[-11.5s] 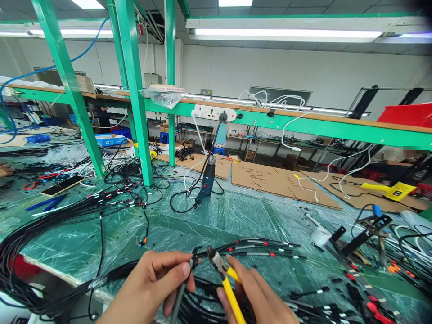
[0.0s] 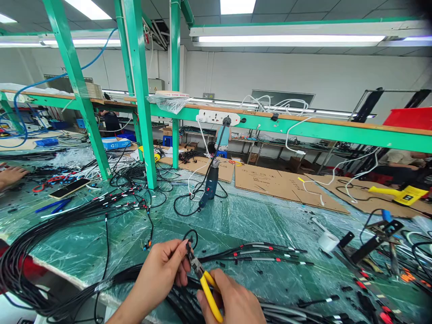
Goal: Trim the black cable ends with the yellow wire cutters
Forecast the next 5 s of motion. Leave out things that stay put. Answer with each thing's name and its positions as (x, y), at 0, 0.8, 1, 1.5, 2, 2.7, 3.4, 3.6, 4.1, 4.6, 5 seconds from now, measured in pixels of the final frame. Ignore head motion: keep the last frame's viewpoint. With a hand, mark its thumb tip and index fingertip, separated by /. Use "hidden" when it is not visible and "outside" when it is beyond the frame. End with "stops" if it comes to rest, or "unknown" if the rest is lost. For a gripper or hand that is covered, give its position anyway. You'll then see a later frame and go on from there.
yellow wire cutters: (205, 282) (205, 278) (204, 277) (204, 279) (204, 278) (205, 275) (204, 272) (205, 274) (205, 276) (205, 271) (202, 277)
left hand: (194, 240)/(190, 265) (192, 237)/(190, 263) (193, 237)/(191, 263) (196, 237)/(191, 260) (193, 233)/(191, 260) (193, 235)/(190, 262) (193, 234)/(190, 260) (192, 233)/(189, 260) (193, 232)/(190, 260) (192, 236)/(188, 262) (192, 231)/(187, 259)
right hand: (208, 294)/(207, 291) (208, 293)/(206, 272) (207, 287)/(206, 280) (199, 287)/(204, 289) (197, 289)/(203, 291) (211, 290)/(206, 272) (197, 285)/(202, 292) (206, 291)/(205, 274) (210, 285)/(206, 277) (197, 282)/(206, 299) (200, 289)/(202, 287)

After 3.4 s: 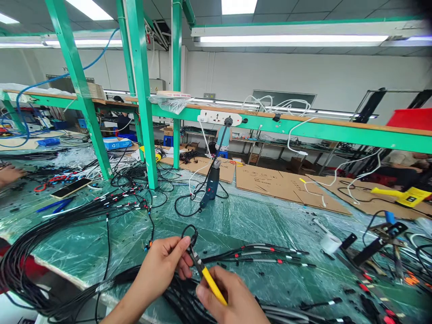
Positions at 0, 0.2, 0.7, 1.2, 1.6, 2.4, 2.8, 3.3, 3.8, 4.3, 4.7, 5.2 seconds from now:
right hand: (199, 287)/(204, 294) (208, 293)/(207, 276) (211, 286)/(208, 279) (199, 284)/(208, 301) (202, 291)/(204, 289) (205, 295)/(205, 278) (210, 288)/(206, 277) (199, 284)/(207, 293) (200, 278)/(205, 294) (197, 282)/(205, 292) (195, 282)/(202, 292) (210, 286)/(207, 269)

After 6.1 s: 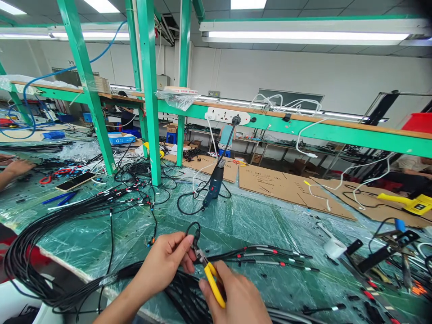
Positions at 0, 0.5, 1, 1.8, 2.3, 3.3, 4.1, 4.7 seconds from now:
left hand: (199, 235)/(195, 259) (201, 231)/(195, 252) (197, 232)/(195, 258) (198, 233)/(195, 257) (199, 231)/(196, 251) (196, 232)/(195, 258) (195, 240)/(197, 245) (192, 236)/(193, 242)
right hand: (208, 280)/(210, 282) (201, 278)/(203, 286) (196, 278)/(197, 292) (202, 279)/(210, 291) (199, 279)/(202, 287) (211, 282)/(210, 271) (207, 274)/(213, 286) (218, 293)/(214, 274)

